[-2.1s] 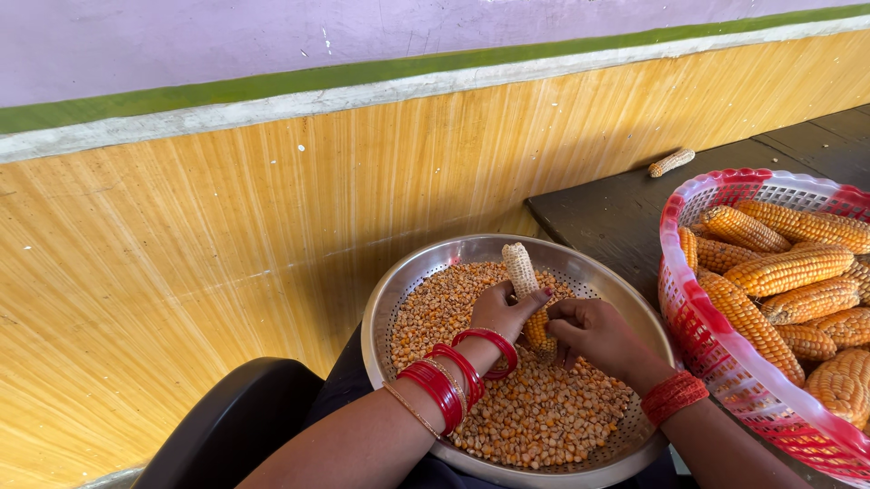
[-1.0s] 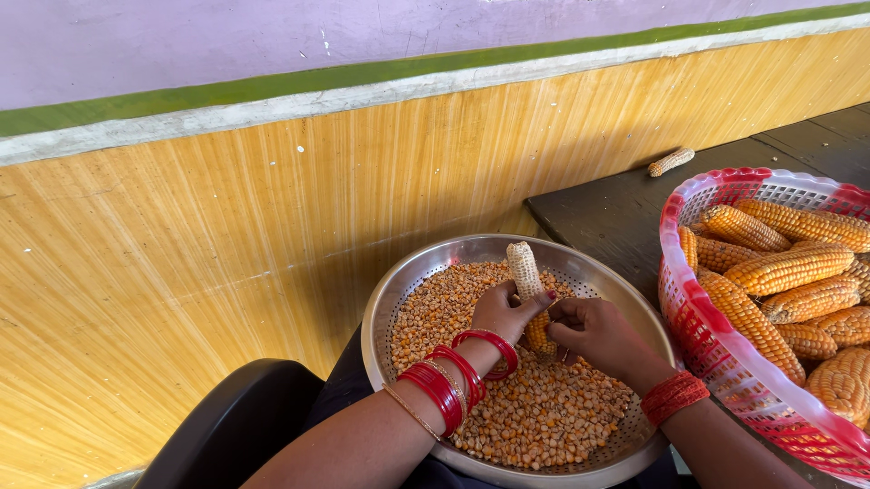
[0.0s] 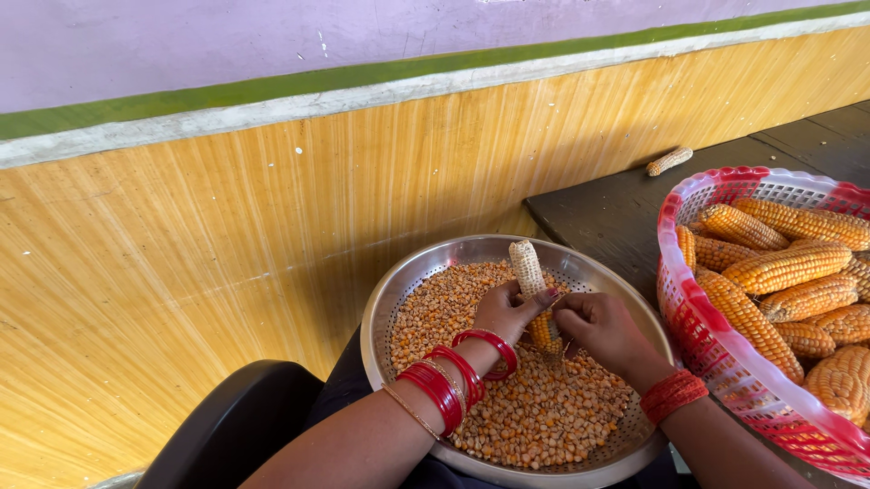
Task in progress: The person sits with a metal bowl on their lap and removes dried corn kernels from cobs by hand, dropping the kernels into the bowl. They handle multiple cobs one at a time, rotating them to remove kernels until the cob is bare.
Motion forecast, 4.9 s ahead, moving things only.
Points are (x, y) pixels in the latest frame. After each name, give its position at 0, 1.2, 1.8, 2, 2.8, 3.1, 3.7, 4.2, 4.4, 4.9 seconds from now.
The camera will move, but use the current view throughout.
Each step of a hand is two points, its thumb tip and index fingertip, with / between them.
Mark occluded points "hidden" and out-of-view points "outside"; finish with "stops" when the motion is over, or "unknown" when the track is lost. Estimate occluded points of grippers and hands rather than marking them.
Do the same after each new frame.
left hand: (555, 293)/(540, 301) (564, 293)/(535, 294) (558, 290)/(534, 314) (554, 289)/(525, 315) (549, 290)/(527, 314) (548, 283)/(533, 303) (546, 283)/(518, 313) (551, 289)/(523, 315) (551, 290)/(531, 311) (548, 287)/(532, 305)
right hand: (557, 313)/(552, 322) (562, 316)/(557, 332) (564, 318)/(557, 328) (560, 319)/(552, 327) (554, 331)/(550, 326) (561, 318)/(552, 322) (556, 326)/(547, 316) (551, 333)/(540, 327) stops

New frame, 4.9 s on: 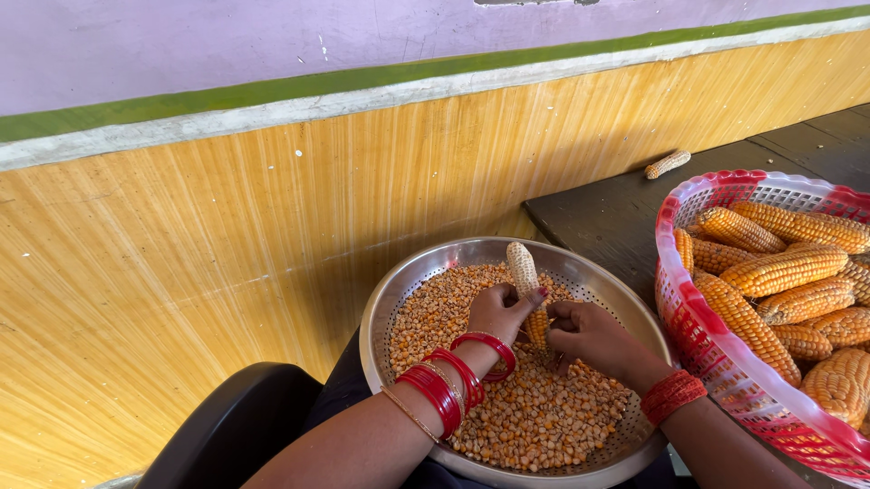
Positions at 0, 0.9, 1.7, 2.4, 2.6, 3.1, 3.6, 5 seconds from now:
right hand: (551, 337)/(538, 322) (554, 323)/(550, 333) (561, 318)/(555, 331) (555, 322)/(545, 331) (556, 318)/(554, 335) (562, 319)/(555, 335) (560, 323)/(547, 325) (555, 329)/(539, 314)

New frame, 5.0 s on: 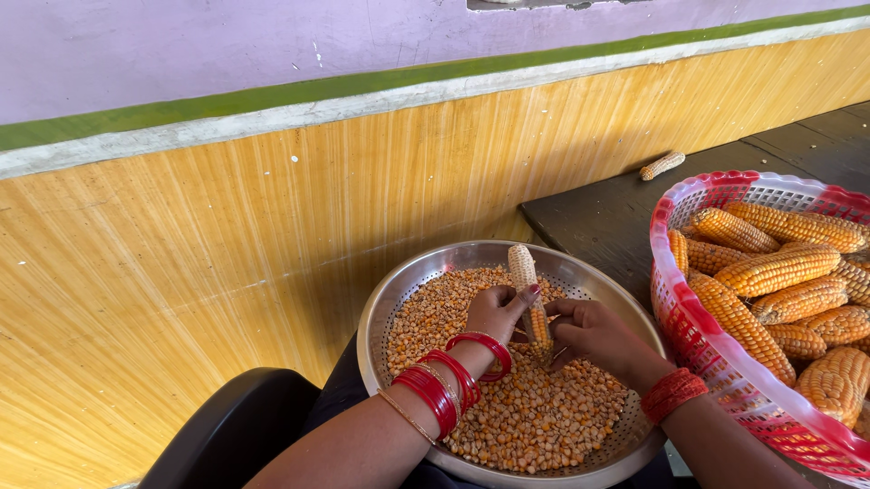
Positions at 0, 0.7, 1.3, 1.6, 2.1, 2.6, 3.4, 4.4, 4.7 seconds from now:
partly shelled pale corn cob: (530, 302) (532, 302) (538, 305) (538, 305) (541, 307) (537, 308) (529, 301) (539, 285) (744, 214)
left hand: (536, 285)/(530, 308) (543, 293)/(527, 311) (545, 292)/(532, 315) (550, 296)/(529, 315) (551, 297)/(531, 317) (550, 300)/(529, 320) (538, 290)/(524, 310) (509, 290)/(527, 280) (510, 293)/(520, 281)
right hand: (553, 330)/(538, 315) (553, 332)/(540, 324) (552, 328)/(540, 327) (555, 324)/(548, 333) (556, 323)/(546, 332) (554, 322)/(537, 327) (548, 331)/(531, 321) (547, 318)/(555, 312) (773, 219)/(710, 200)

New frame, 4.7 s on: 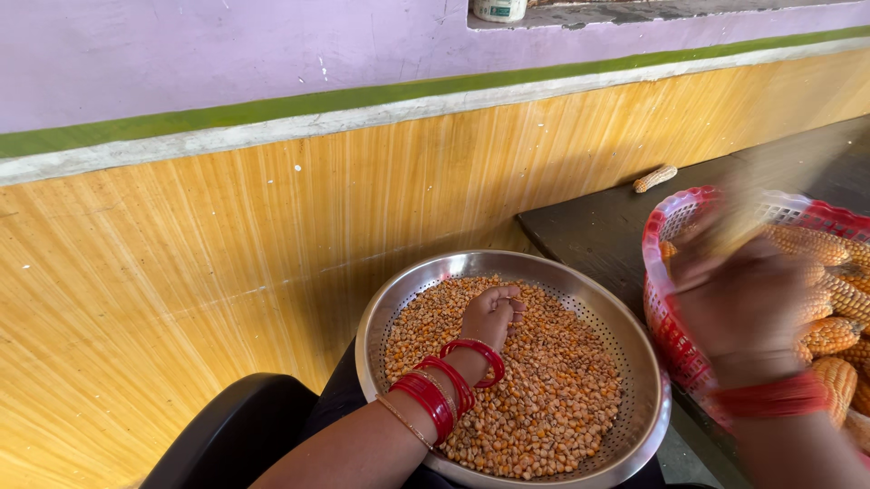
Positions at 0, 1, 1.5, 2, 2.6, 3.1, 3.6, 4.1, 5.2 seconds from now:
short orange corn cob: hidden hidden hidden hidden (583, 262) (556, 316) (562, 320) (558, 337) (564, 342)
long orange corn cob: (765, 281) (758, 274) (800, 271) (813, 270) stops
left hand: (508, 304)/(518, 293) (513, 309)/(520, 297) (516, 309)/(522, 297) (515, 304)/(518, 292) (508, 290)/(518, 293) (523, 299)/(531, 295) (533, 317)/(531, 311) (537, 327)/(528, 336) (531, 309)/(532, 318)
right hand: (762, 236)/(702, 216) (751, 290)/(763, 254) (738, 279)/(734, 244) (713, 288)/(721, 253) (611, 268)/(615, 241) (564, 325)/(559, 303) (554, 336)/(560, 312) (543, 360)/(555, 318) (551, 338)/(556, 326)

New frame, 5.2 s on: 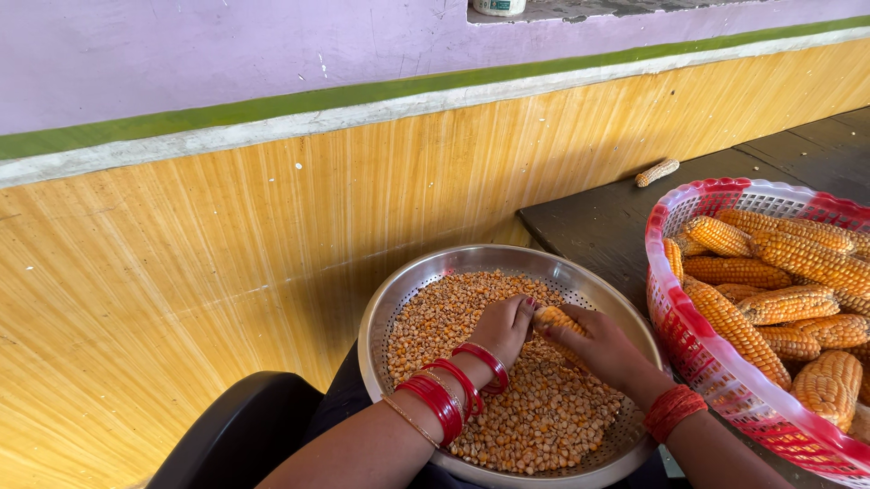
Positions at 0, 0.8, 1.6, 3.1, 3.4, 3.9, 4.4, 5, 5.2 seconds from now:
short orange corn cob: (564, 336) (570, 340) (569, 340) (558, 337) (563, 333) (554, 340) (557, 331) (561, 335) (548, 324)
left hand: (530, 302)/(532, 312) (546, 321)/(541, 318) (550, 314)/(543, 316) (541, 308)/(538, 313) (552, 316)/(544, 314) (539, 305)/(534, 322) (550, 314)/(545, 310) (545, 307)/(542, 296) (563, 321)/(545, 277)
right hand: (551, 331)/(556, 319) (566, 324)/(558, 308) (542, 345)/(554, 319) (537, 349)/(548, 319) (540, 347)/(549, 326) (531, 357)/(545, 327) (537, 348)/(551, 310) (561, 316)/(556, 302) (567, 311)/(560, 295)

